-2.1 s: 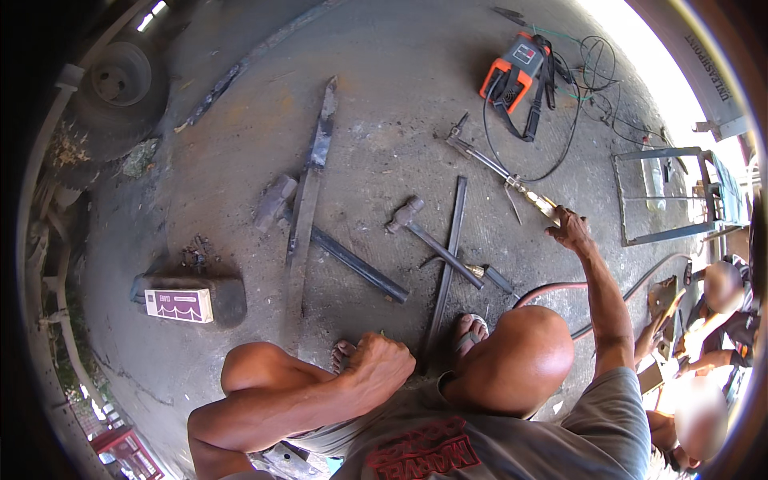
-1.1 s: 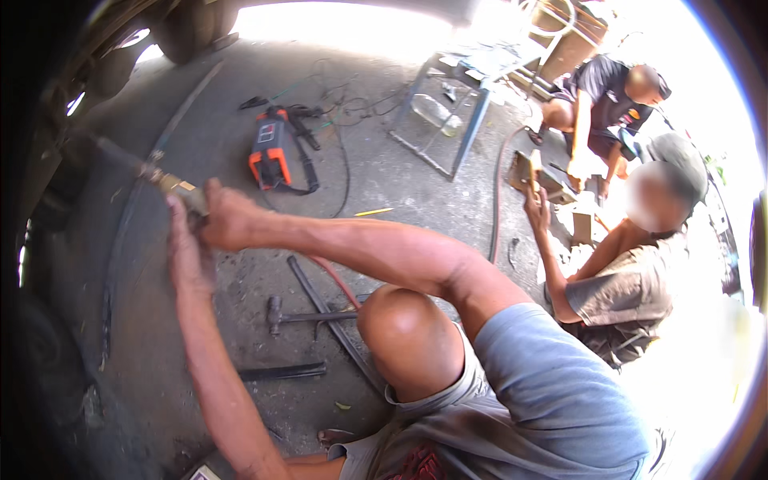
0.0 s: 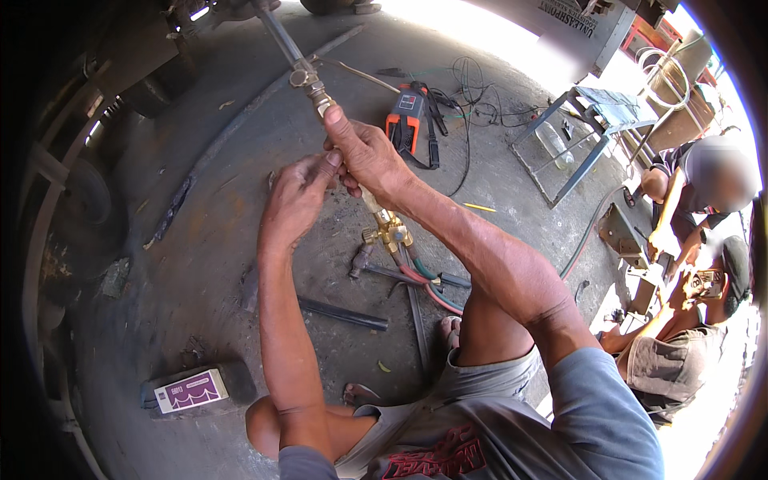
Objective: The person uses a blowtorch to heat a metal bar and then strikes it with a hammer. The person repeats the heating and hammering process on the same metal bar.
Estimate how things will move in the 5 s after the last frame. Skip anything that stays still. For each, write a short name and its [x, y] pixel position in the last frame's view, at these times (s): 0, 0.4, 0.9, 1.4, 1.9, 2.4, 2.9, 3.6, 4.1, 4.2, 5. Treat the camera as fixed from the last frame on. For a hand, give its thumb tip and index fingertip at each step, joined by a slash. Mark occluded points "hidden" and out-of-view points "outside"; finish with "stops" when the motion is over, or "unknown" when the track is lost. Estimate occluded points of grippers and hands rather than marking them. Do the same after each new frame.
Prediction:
brass gas torch with hoses: [326, 110] [371, 93] [365, 87] [372, 89] [396, 121] [345, 147] [321, 258] [312, 282] [299, 264] [299, 265] [320, 225]
left hand: [340, 155]/[346, 170] [354, 185]/[366, 188] [331, 185]/[347, 179] [338, 188]/[352, 181] [383, 186]/[392, 200] [327, 221]/[341, 237] [320, 319]/[324, 339] [323, 344]/[329, 356] [318, 333]/[326, 334] [322, 336]/[330, 338] [318, 291]/[322, 320]
right hand: [338, 105]/[332, 157] [396, 69]/[349, 111] [453, 63]/[372, 98] [444, 60]/[378, 92] [452, 97]/[389, 127] [387, 127]/[337, 159] [350, 241]/[318, 271] [334, 261]/[312, 298] [311, 242]/[300, 280] [309, 246]/[302, 284] [350, 214]/[315, 246]

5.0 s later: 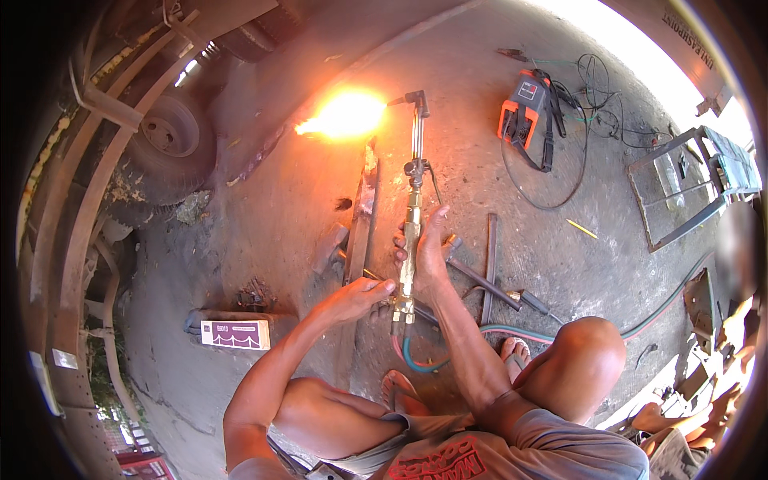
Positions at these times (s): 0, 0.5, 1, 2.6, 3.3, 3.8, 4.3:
brass gas torch with hoses: [414, 210] [361, 225] [354, 232] [398, 211] [425, 203] [431, 201] [436, 202]
left hand: [394, 280]/[390, 307] [350, 178]/[332, 193] [342, 193]/[325, 218] [384, 289]/[379, 320] [321, 237]/[324, 278] [355, 344]/[332, 328] [354, 357]/[352, 347]
right hand: [449, 208]/[404, 230] [362, 242]/[351, 257] [357, 244]/[344, 258] [418, 211]/[384, 239] [442, 202]/[414, 230] [448, 199]/[421, 226] [451, 198]/[424, 225]

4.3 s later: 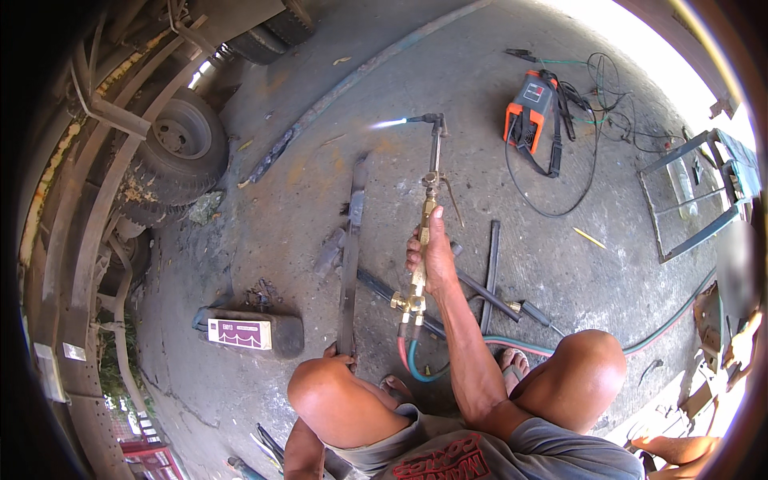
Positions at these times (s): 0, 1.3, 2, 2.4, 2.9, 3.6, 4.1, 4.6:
brass gas torch with hoses: [428, 211] [395, 231] [401, 225] [412, 223] [419, 225] [426, 226] [417, 226] [410, 235]
flat metal bar with pointed tip: [352, 252] [360, 268] [367, 269] [369, 258] [371, 255] [372, 254] [363, 259] [361, 261]
left hand: [352, 361]/[351, 350] [331, 380]/[318, 367] [334, 378]/[319, 363] [335, 374]/[319, 358] [339, 368]/[322, 349] [360, 360]/[333, 343] [360, 364]/[336, 360] [346, 355]/[325, 360]
right hand: [443, 208]/[417, 234] [383, 234]/[387, 253] [383, 238]/[399, 253] [392, 234]/[408, 251] [399, 233]/[414, 251] [411, 227]/[415, 244] [404, 229]/[406, 248] [393, 240]/[399, 257]

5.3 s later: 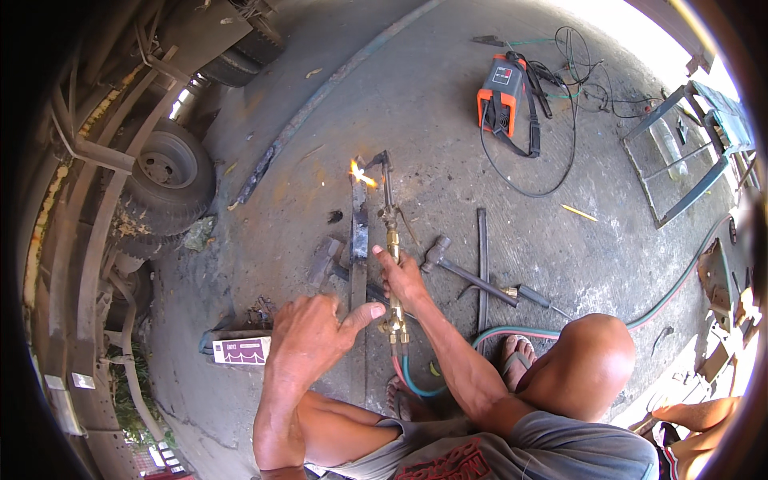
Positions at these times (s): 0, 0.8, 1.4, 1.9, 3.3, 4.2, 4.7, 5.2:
left hand: [380, 311]/[329, 330] [380, 328]/[333, 338] [380, 330]/[335, 337] [381, 330]/[335, 336] [383, 332]/[337, 337] [365, 315]/[338, 330] [357, 314]/[335, 330] [355, 315]/[336, 331]

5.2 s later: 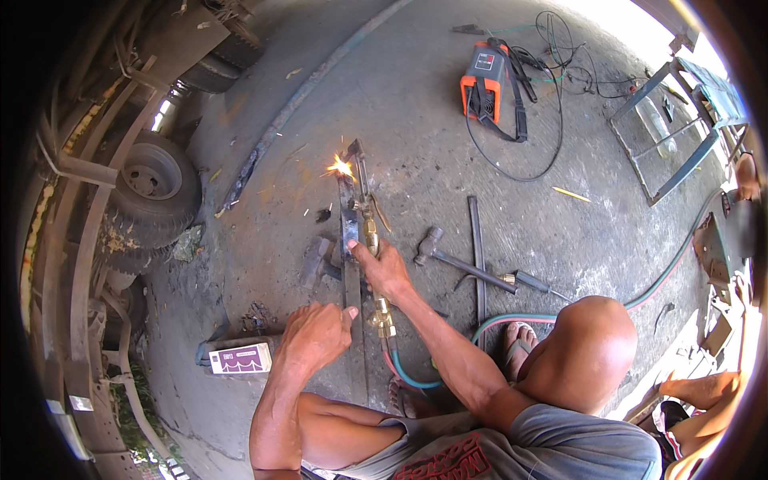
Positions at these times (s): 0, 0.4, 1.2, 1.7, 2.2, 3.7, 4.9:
left hand: [351, 313]/[332, 331] [353, 312]/[330, 331] [360, 313]/[329, 333] [361, 315]/[329, 331] [366, 316]/[331, 335] stops

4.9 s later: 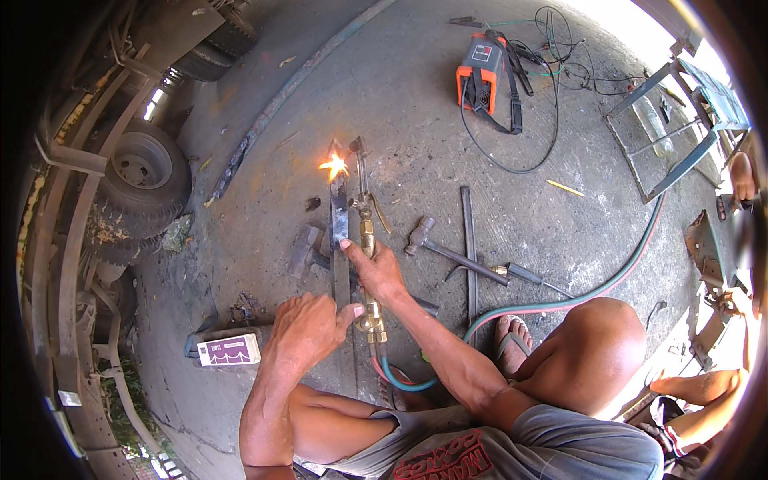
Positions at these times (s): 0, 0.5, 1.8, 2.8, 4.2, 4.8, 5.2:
brass gas torch with hoses: [366, 230] [364, 230] [366, 230] [367, 230] [361, 217] stops
right hand: [344, 242]/[358, 260] [341, 242]/[357, 259] [343, 242]/[358, 257] [352, 240]/[364, 257] [361, 224]/[359, 246] stops

